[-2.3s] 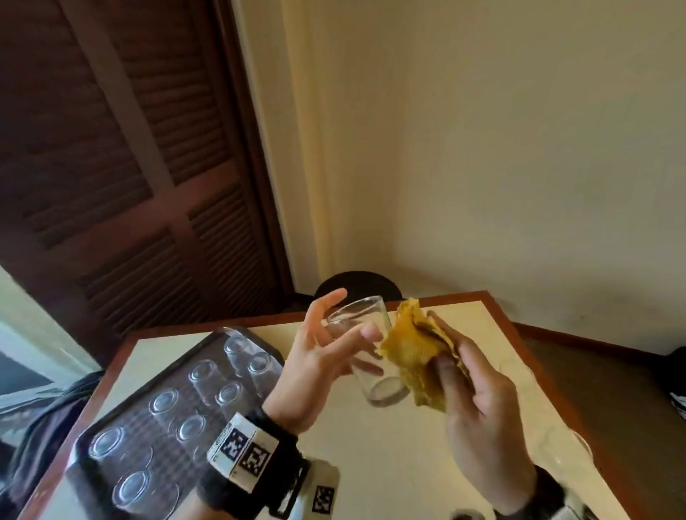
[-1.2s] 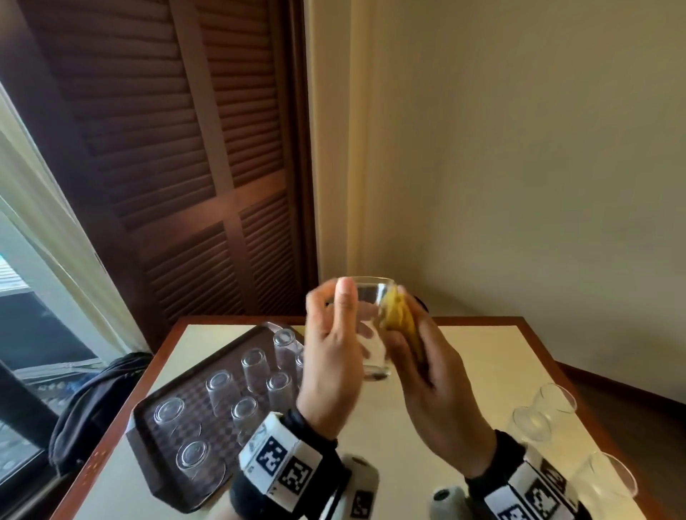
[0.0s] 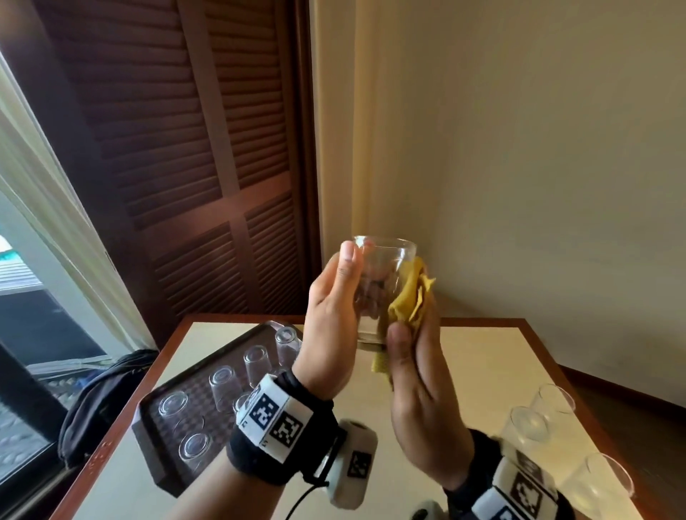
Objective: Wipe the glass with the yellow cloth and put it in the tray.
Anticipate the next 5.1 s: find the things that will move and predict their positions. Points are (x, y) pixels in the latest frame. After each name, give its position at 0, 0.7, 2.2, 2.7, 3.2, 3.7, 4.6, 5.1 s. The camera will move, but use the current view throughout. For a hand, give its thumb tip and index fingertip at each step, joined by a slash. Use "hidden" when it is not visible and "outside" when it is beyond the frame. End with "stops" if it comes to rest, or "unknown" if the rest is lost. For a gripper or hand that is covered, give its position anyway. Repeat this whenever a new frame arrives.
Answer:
yellow cloth: (407, 302) (401, 300) (401, 294) (386, 305) (414, 346) (388, 304) (437, 309) (407, 354)
clear drinking glass: (379, 292) (377, 287) (379, 290) (377, 306) (387, 280) (368, 309) (349, 296) (387, 318)
left hand: (345, 248)/(391, 252) (347, 250)/(372, 261) (364, 245)/(383, 261) (361, 259)/(411, 280) (416, 299)/(375, 245) (378, 342)/(384, 269) (370, 327)/(344, 267) (420, 340)/(378, 281)
right hand: (402, 321)/(407, 267) (398, 317)/(410, 261) (395, 327)/(419, 268) (385, 338)/(392, 280) (430, 301)/(385, 289) (412, 320)/(393, 289) (450, 310)/(436, 293) (413, 312)/(378, 313)

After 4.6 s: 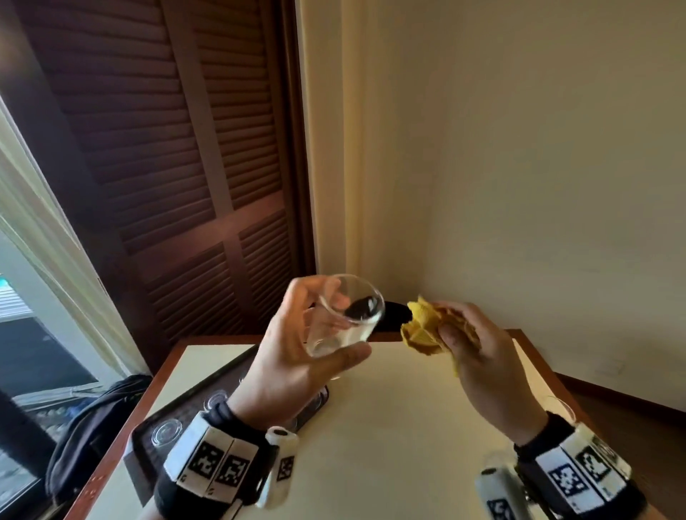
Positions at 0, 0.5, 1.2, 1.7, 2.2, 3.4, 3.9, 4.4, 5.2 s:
yellow cloth: (431, 327) (402, 375) (392, 330) (345, 327) (332, 305) hidden hidden hidden hidden
clear drinking glass: (342, 318) (381, 339) (334, 327) (336, 321) (339, 361) hidden hidden hidden (262, 350)
left hand: (363, 350)/(336, 290) (415, 360)/(371, 302) (368, 301)/(340, 293) (330, 295)/(360, 300) (319, 317)/(360, 325) unknown
right hand: (444, 328)/(429, 312) (407, 331)/(372, 334) (396, 340)/(384, 324) (344, 361)/(341, 305) (333, 332)/(328, 283) unknown

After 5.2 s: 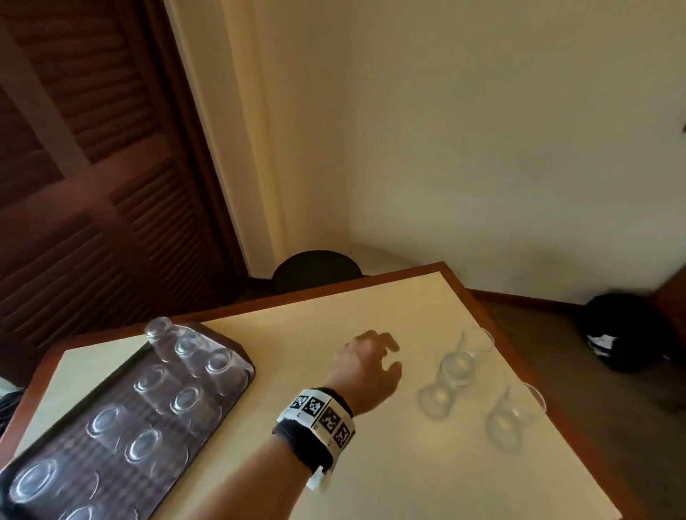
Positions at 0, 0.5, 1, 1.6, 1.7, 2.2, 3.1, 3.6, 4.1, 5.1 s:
yellow cloth: hidden hidden hidden (237, 379) (256, 319) (213, 354) (249, 293) (205, 323) (241, 305) (302, 402)
clear drinking glass: (446, 386) hidden hidden (238, 337) (246, 365) (232, 336) (260, 359) (220, 322) (227, 322) (233, 329)

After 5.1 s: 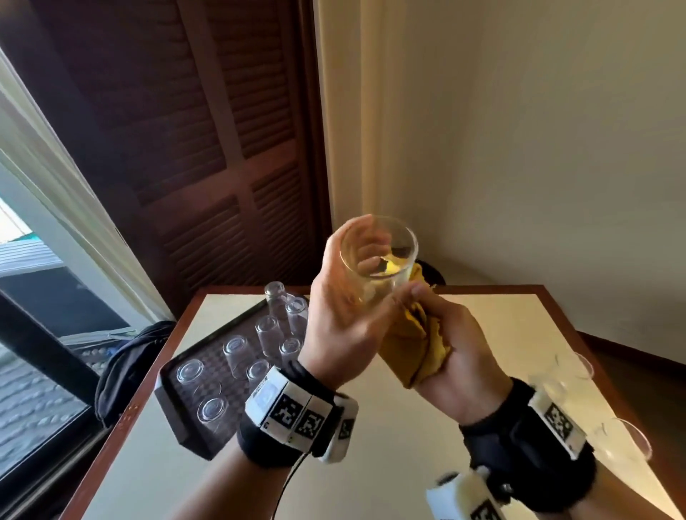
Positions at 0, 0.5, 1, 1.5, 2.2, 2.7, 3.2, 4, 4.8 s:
yellow cloth: (413, 332) (426, 329) (415, 345) (403, 320) (404, 332) (365, 264) (357, 275) (394, 319) hidden
clear drinking glass: (376, 265) (368, 305) (371, 332) (374, 326) (386, 280) (362, 295) (372, 317) (359, 260) hidden
left hand: (419, 285)/(363, 223) (402, 329)/(374, 265) (386, 358)/(381, 299) (397, 362)/(390, 304) (398, 270)/(385, 241) (344, 255)/(378, 262) (356, 271)/(398, 276) (382, 254)/(335, 217) unknown
right hand: (415, 276)/(375, 271) (437, 299)/(408, 302) (424, 314)/(392, 320) (429, 326)/(400, 304) (409, 284)/(371, 268) (371, 302)/(381, 248) (386, 295)/(369, 247) (410, 287)/(377, 272) unknown

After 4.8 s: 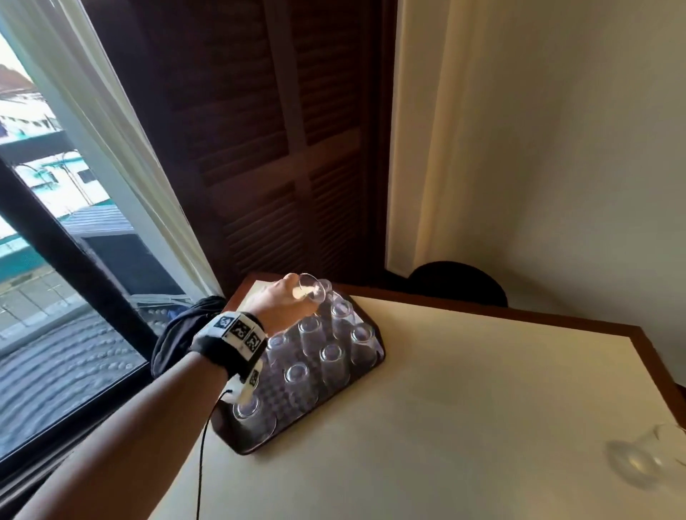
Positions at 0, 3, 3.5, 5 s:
yellow cloth: hidden hidden (413, 308) (475, 273)
clear drinking glass: (651, 455) hidden (408, 355) (426, 272)

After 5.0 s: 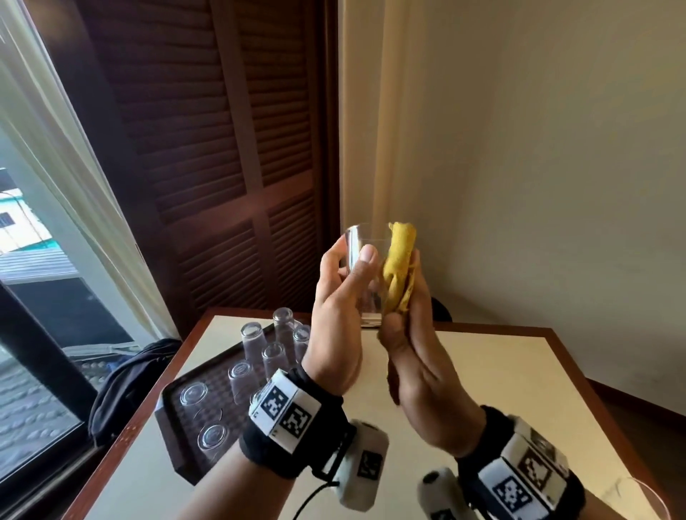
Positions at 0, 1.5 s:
yellow cloth: (400, 270) (444, 246)
clear drinking glass: (369, 277) (404, 301)
left hand: (376, 251)/(367, 239) (370, 271)/(414, 268)
right hand: (393, 310)/(408, 249) (434, 281)/(435, 228)

